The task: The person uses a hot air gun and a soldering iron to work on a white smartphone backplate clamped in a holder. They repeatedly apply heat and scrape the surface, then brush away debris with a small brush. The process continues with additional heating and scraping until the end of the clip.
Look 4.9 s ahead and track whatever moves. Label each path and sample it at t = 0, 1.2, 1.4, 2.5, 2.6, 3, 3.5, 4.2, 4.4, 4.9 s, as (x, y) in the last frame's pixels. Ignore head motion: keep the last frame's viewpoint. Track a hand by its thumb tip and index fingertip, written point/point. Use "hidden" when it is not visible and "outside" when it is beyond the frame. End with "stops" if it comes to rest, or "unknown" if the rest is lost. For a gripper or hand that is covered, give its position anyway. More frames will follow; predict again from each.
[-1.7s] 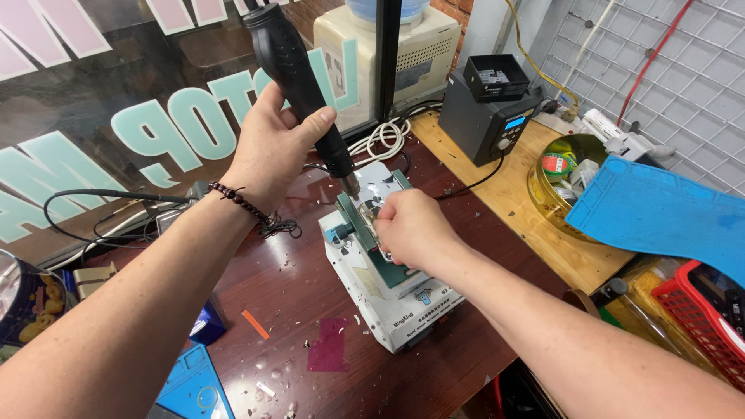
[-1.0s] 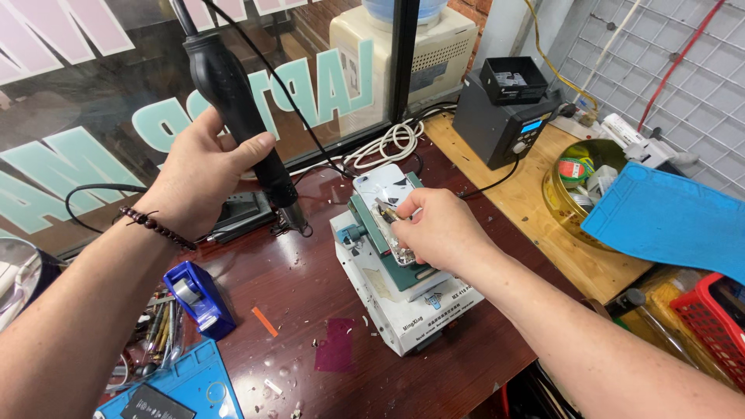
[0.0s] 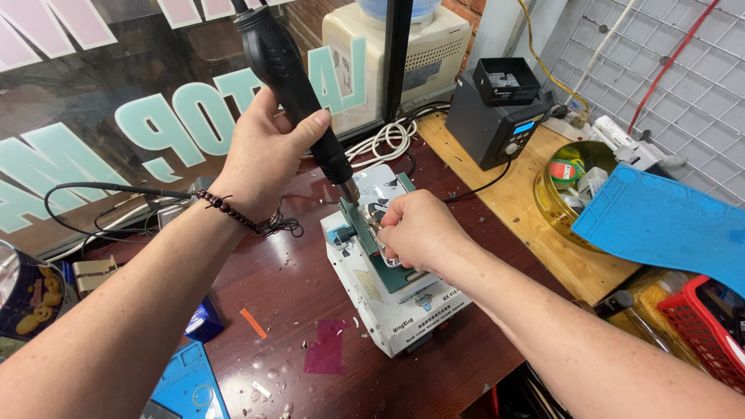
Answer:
black hot air gun: (298, 98) (268, 88) (233, 129) (302, 86) (300, 88) (315, 89) (309, 90) (285, 90) (255, 98) (297, 86)
thin metal scraper tool: (376, 222) (407, 219) (386, 209) (376, 212) (381, 212) (378, 212) (375, 215) (399, 201) (384, 216) (381, 214)
left hand: (325, 115)/(312, 94) (298, 110)/(286, 88) (256, 140)/(251, 125) (328, 107)/(316, 81) (327, 107)/(313, 81) (339, 105)/(326, 77) (336, 104)/(321, 80) (312, 112)/(302, 82) (285, 116)/(274, 93) (324, 104)/(312, 81)
right hand: (382, 236)/(384, 238) (390, 212)/(393, 216) (394, 221)/(393, 224) (385, 227)/(385, 232) (383, 228)/(385, 233) (382, 224)/(388, 229) (382, 224)/(386, 232) (396, 205)/(400, 208) (393, 234)/(390, 231) (393, 228)/(391, 228)

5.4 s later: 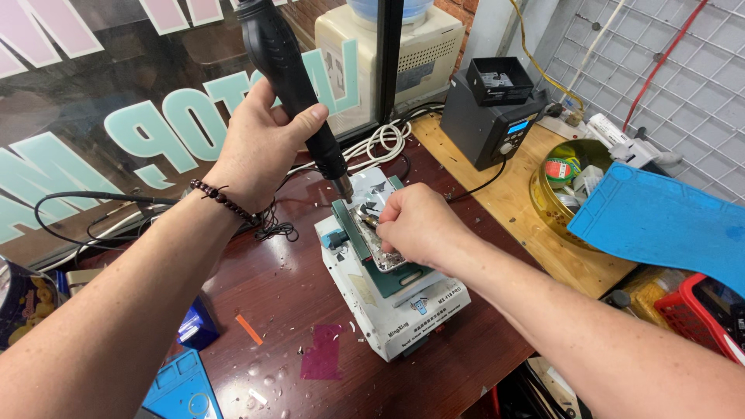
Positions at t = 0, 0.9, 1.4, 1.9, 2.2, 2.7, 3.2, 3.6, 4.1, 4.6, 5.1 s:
black hot air gun: (294, 93) (195, 120) (167, 151) (258, 89) (291, 88) (298, 93) (301, 94) (301, 95) (216, 116) (247, 97) (291, 93)
left hand: (322, 111)/(310, 84) (223, 147)/(216, 133) (194, 169)/(192, 158) (283, 99)/(277, 80) (315, 106)/(309, 80) (322, 112)/(312, 84) (323, 113)/(312, 88) (325, 113)/(314, 87) (242, 136)/(235, 121) (277, 116)/(266, 96) (318, 111)/(308, 85)
right hand: (381, 228)/(384, 230) (384, 223)/(388, 223) (392, 230)/(387, 224) (388, 222)/(383, 221) (388, 225)/(383, 223) (382, 225)/(381, 225) (374, 233)/(371, 238) (377, 229)/(377, 233) (388, 230)/(384, 227) (382, 225)/(380, 226) (376, 224)/(376, 226)

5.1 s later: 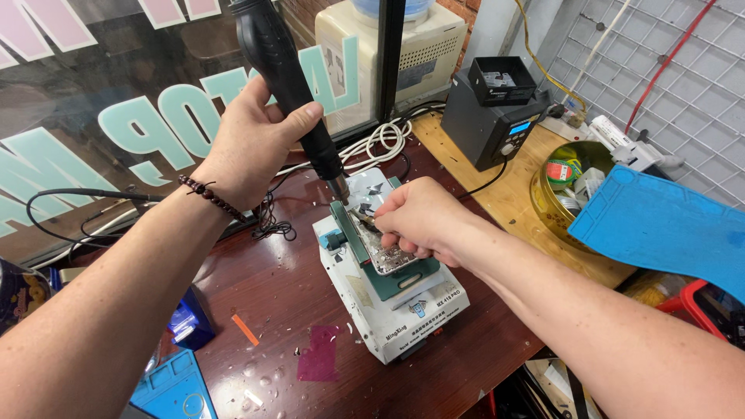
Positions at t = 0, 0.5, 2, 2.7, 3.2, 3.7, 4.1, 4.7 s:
black hot air gun: (290, 91) (291, 90) (290, 86) (276, 78) (196, 199) (204, 218) (193, 248) (196, 254)
thin metal scraper tool: (369, 219) (367, 221) (368, 217) (382, 206) (478, 209) (464, 209) (406, 161) (337, 181)
green rotating phone clamp holder: (383, 262) (383, 262) (383, 262) (383, 262) (383, 262) (383, 262) (393, 265) (398, 250)
left hand: (317, 109)/(307, 82) (317, 109)/(305, 84) (319, 102)/(307, 73) (302, 95)/(291, 72) (218, 211)/(220, 200) (229, 229)/(225, 216) (218, 260)/(216, 245) (226, 259)/(219, 244)
right hand: (375, 225)/(375, 226) (376, 229)/(376, 232) (379, 227)/(379, 233) (381, 207)/(382, 210) (462, 221)/(466, 237) (443, 226)/(447, 233) (405, 171)/(414, 185) (342, 192)/(360, 189)

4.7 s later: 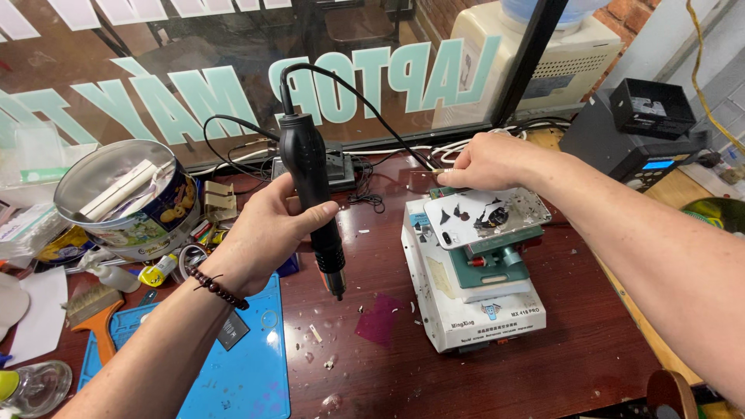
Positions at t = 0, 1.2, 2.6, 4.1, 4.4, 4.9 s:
black hot air gun: (312, 196) (325, 188) (412, 101) (424, 94) (425, 90) (433, 89)
thin metal scraper tool: (438, 171) (551, 233) (522, 220) (508, 218) stops
left hand: (335, 206)/(330, 193) (343, 203)/(340, 191) (440, 94)/(425, 91) (449, 97)/(433, 95) (449, 99)/(433, 94) (459, 97)/(442, 96)
right hand: (440, 182)/(457, 185) (520, 253)/(543, 269) (537, 237)/(532, 226) (520, 230)/(516, 223) (520, 225)/(516, 220) (521, 231)/(512, 227)

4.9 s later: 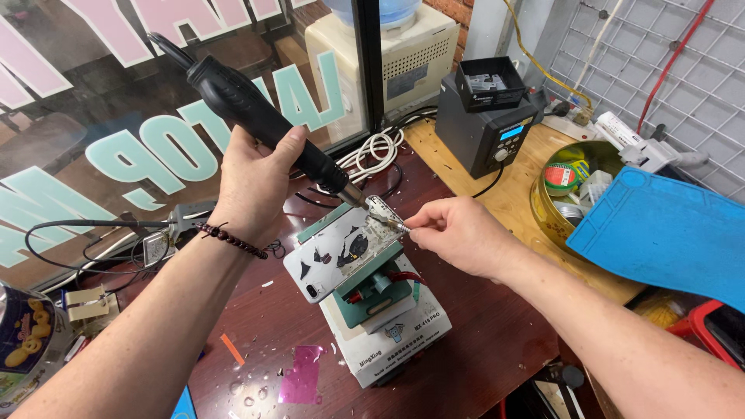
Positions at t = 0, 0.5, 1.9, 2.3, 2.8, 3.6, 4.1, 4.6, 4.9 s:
black hot air gun: (272, 128) (259, 130) (264, 126) (262, 129) (274, 124) (262, 116) (268, 131) (269, 128) (275, 130)
thin metal scraper tool: (400, 226) (400, 227) (399, 222) (396, 229) (394, 222) (404, 211) (398, 223) stops
left hand: (299, 130)/(288, 130) (287, 130)/(276, 130) (293, 128)/(278, 126) (290, 132)/(277, 129) (302, 131)/(289, 125) (289, 119)/(276, 115) (293, 131)/(282, 131) (298, 132)/(286, 131) (302, 132)/(290, 131)

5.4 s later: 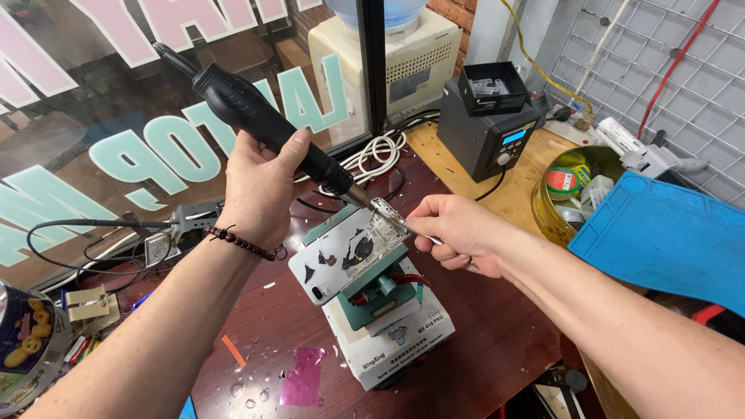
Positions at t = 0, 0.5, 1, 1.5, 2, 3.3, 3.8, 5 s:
black hot air gun: (277, 133) (270, 130) (275, 132) (240, 127) (267, 130) (236, 142) (245, 148) (265, 148)
thin metal scraper tool: (421, 235) (401, 229) (420, 236) (412, 221) (411, 213) (410, 224) (418, 234) (401, 244)
left hand: (304, 132)/(292, 133) (296, 131)/(285, 132) (302, 132)/(289, 132) (260, 119)/(257, 120) (291, 130)/(281, 127) (253, 136)/(251, 136) (265, 141)/(263, 143) (288, 147)/(279, 146)
right hand: (411, 223)/(416, 226) (411, 231)/(417, 235) (409, 224)/(413, 228) (425, 231)/(427, 227) (427, 213)/(426, 211) (427, 222)/(430, 230) (434, 244)/(433, 238) (414, 250)/(417, 250)

